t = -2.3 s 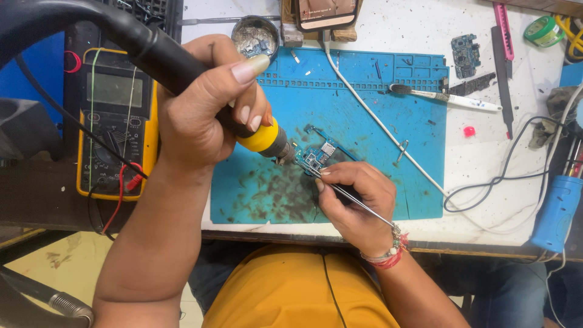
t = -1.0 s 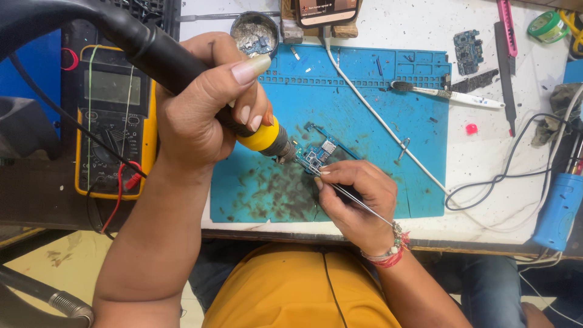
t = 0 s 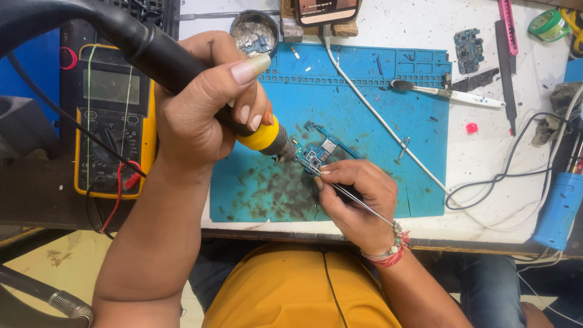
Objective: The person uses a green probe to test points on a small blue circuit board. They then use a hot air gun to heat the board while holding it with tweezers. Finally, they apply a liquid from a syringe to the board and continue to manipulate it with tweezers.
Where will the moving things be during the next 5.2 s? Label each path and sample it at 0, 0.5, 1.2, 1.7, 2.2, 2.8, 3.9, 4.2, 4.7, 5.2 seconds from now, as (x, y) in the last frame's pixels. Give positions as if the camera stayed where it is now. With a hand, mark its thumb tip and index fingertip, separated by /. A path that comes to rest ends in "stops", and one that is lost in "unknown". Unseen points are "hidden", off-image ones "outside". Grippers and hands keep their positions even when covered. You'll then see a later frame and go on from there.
black and yellow hot air gun: (232, 114) (232, 114) (233, 114) (233, 115) (231, 115) (208, 99) (198, 91) (198, 90) (185, 86) (186, 88)
metal tweezers: (348, 194) (348, 193) (348, 193) (348, 193) (361, 186) (403, 154) (378, 146) (379, 146) (388, 145) (385, 143)
left hand: (244, 65)/(238, 100) (245, 65)/(239, 100) (246, 67)/(238, 101) (244, 67)/(238, 98) (235, 66)/(231, 99) (154, 37)/(166, 80) (112, 30)/(150, 81) (111, 28)/(147, 78) (95, 24)/(127, 69) (97, 27)/(130, 71)
right hand: (323, 182)/(328, 175) (324, 182)/(329, 175) (324, 183)/(329, 175) (324, 182)/(329, 175) (337, 172)/(343, 165) (406, 152)/(407, 147) (384, 144)/(381, 142) (384, 145)/(382, 141) (366, 130)/(373, 125) (362, 129)/(369, 124)

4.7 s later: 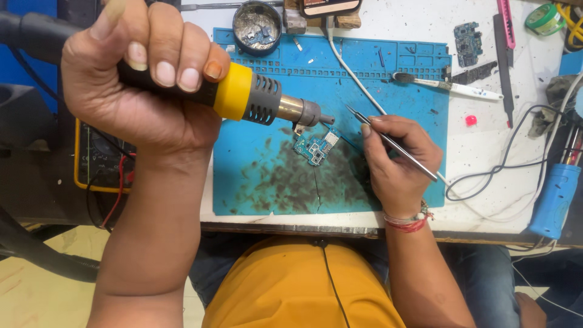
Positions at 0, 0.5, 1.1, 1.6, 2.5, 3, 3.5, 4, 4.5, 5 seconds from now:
black and yellow hot air gun: (191, 84) (193, 85) (118, 165) outside outside stops
metal tweezers: (392, 143) (389, 141) (419, 139) (415, 145) (422, 152) (402, 154) (358, 177) (352, 176) stops
clear plastic syringe: hidden hidden (232, 103) (232, 103) (240, 101) (251, 135) (257, 142) (262, 145) stops
left hand: (100, 20)/(133, 66) (102, 23)/(136, 68) (72, 133)/(123, 141) outside (240, 116)/(225, 89) (267, 145)/(251, 129) (272, 150)/(254, 137) (274, 153)/(259, 141) stops
right hand: (369, 128)/(376, 123) (365, 127)/(372, 122) (396, 120)/(409, 115) (394, 130)/(406, 123) (402, 133)/(410, 125) (378, 145)/(388, 129) (326, 170)/(336, 156) (321, 169)/(330, 155) stops

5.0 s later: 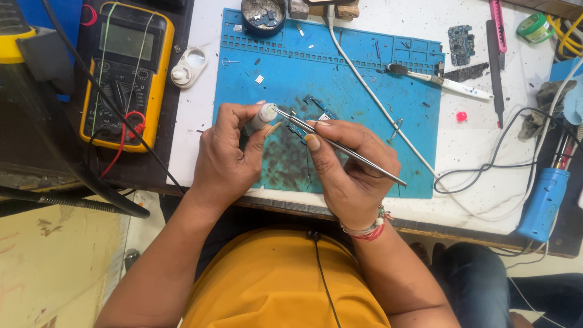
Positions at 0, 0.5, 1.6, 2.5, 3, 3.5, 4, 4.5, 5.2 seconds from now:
metal tweezers: (341, 147) (341, 146) (360, 125) (344, 156) (339, 155) stops
clear plastic syringe: (261, 118) (261, 119) (244, 86) (223, 78) stops
left hand: (272, 127)/(258, 111) (272, 126)/(258, 112) (257, 103)/(239, 84) (292, 151)/(281, 127) (292, 148)/(282, 126) (292, 146)/(283, 129) stops
right hand: (312, 140)/(321, 125) (312, 138)/(321, 124) (352, 124)/(348, 111) (318, 147)/(322, 136) stops

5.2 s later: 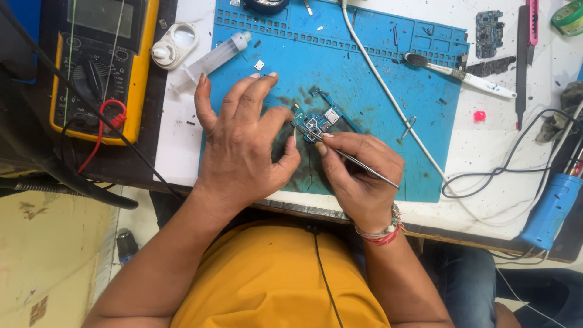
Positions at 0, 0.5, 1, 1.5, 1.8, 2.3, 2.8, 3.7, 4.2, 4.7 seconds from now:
metal tweezers: (348, 157) (348, 157) (350, 156) (350, 157) (350, 157) (350, 158) (359, 156) (369, 154) (370, 158) (370, 158)
small blue circuit board with charging port: (317, 123) (317, 124) (318, 124) (318, 123) (319, 123) (319, 123) (322, 125) (330, 128) stops
left hand: (295, 141)/(284, 120) (295, 141)/(284, 120) (295, 141)/(284, 120) (294, 141)/(284, 120) (294, 141)/(284, 120) (295, 140)/(285, 119) (294, 139)/(288, 122) (314, 157)/(300, 120) (316, 161)/(301, 117) (317, 162)/(301, 118)
right hand: (322, 146)/(328, 136) (322, 146)/(328, 136) (323, 146)/(329, 136) (323, 146)/(330, 136) (324, 146)/(330, 136) (325, 146)/(331, 138) (333, 143)/(343, 131) (345, 138)/(353, 130) (343, 143)/(351, 137) (343, 144)/(351, 138)

